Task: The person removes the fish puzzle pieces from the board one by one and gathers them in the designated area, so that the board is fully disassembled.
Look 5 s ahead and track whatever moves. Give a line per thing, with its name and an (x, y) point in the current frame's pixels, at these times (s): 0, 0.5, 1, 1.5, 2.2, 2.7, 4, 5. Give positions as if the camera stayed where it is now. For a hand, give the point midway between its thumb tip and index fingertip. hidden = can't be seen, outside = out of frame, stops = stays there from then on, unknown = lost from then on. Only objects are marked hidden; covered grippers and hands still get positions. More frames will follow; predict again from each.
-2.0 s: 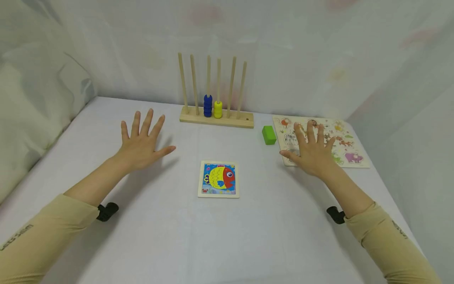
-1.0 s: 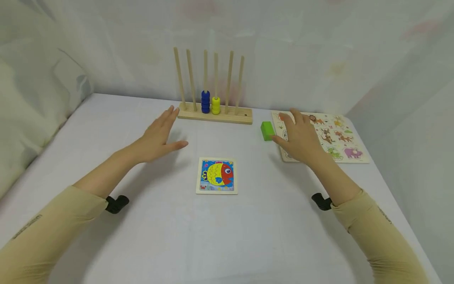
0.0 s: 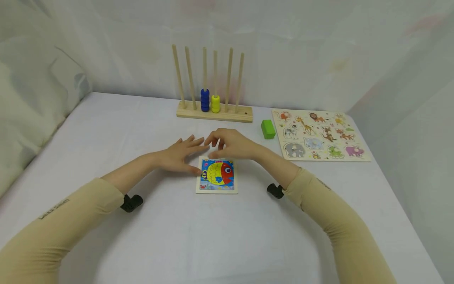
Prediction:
right hand: (202, 151) (203, 160) stops

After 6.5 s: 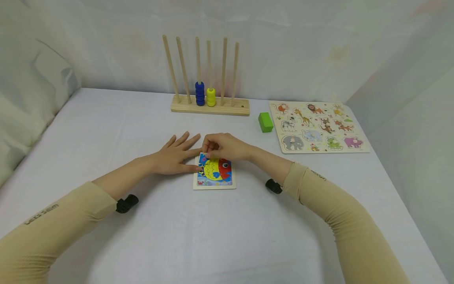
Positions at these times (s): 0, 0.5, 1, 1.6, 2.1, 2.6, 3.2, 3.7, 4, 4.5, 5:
mostly blue corner puzzle piece: (204, 157) (209, 154) (237, 149) (252, 157) (255, 160) (260, 165) stops
right hand: (199, 154) (205, 150) (232, 145) (247, 153) (250, 156) (254, 162) (253, 161) (253, 161) (252, 160) (245, 152) (223, 151)

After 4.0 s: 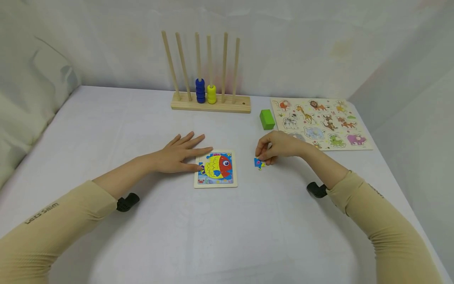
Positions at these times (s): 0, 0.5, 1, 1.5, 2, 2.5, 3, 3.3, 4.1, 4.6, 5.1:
right hand: (254, 158) (247, 150) (224, 150) (209, 155) (208, 161) (206, 161) (206, 160) (206, 160) (205, 156) (207, 156) (207, 153)

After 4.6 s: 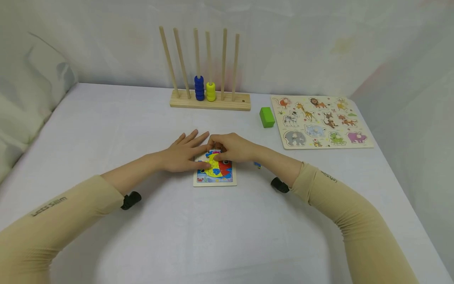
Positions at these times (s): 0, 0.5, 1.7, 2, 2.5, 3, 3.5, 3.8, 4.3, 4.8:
yellow, blue and red edge puzzle piece: (213, 155) (213, 153) (255, 149) (271, 153) (276, 160) stops
right hand: (206, 155) (206, 152) (252, 146) (266, 150) (270, 157) (270, 157) (270, 158) (270, 157) (260, 146) (235, 150)

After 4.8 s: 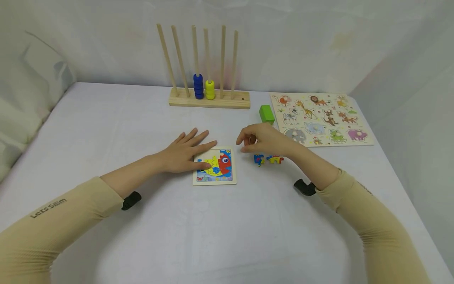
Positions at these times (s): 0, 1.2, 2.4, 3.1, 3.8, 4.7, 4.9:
red and blue fish-eye puzzle piece: (226, 155) (226, 155) (226, 155) (225, 155) (225, 154) (227, 151) (231, 147)
right hand: (235, 148) (218, 158) (219, 161) (218, 158) (217, 155) (219, 146) (223, 143)

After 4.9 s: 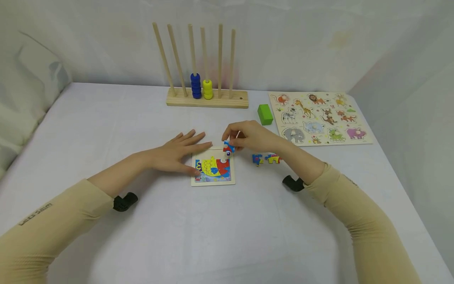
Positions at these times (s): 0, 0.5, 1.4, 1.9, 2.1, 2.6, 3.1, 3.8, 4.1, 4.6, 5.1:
red and blue fish-eye puzzle piece: (229, 148) (252, 144) (289, 154) (292, 158) stops
right hand: (221, 143) (246, 138) (283, 150) (286, 154) (285, 154) (286, 155) (281, 146) (248, 140) (229, 143) (206, 152) (199, 160)

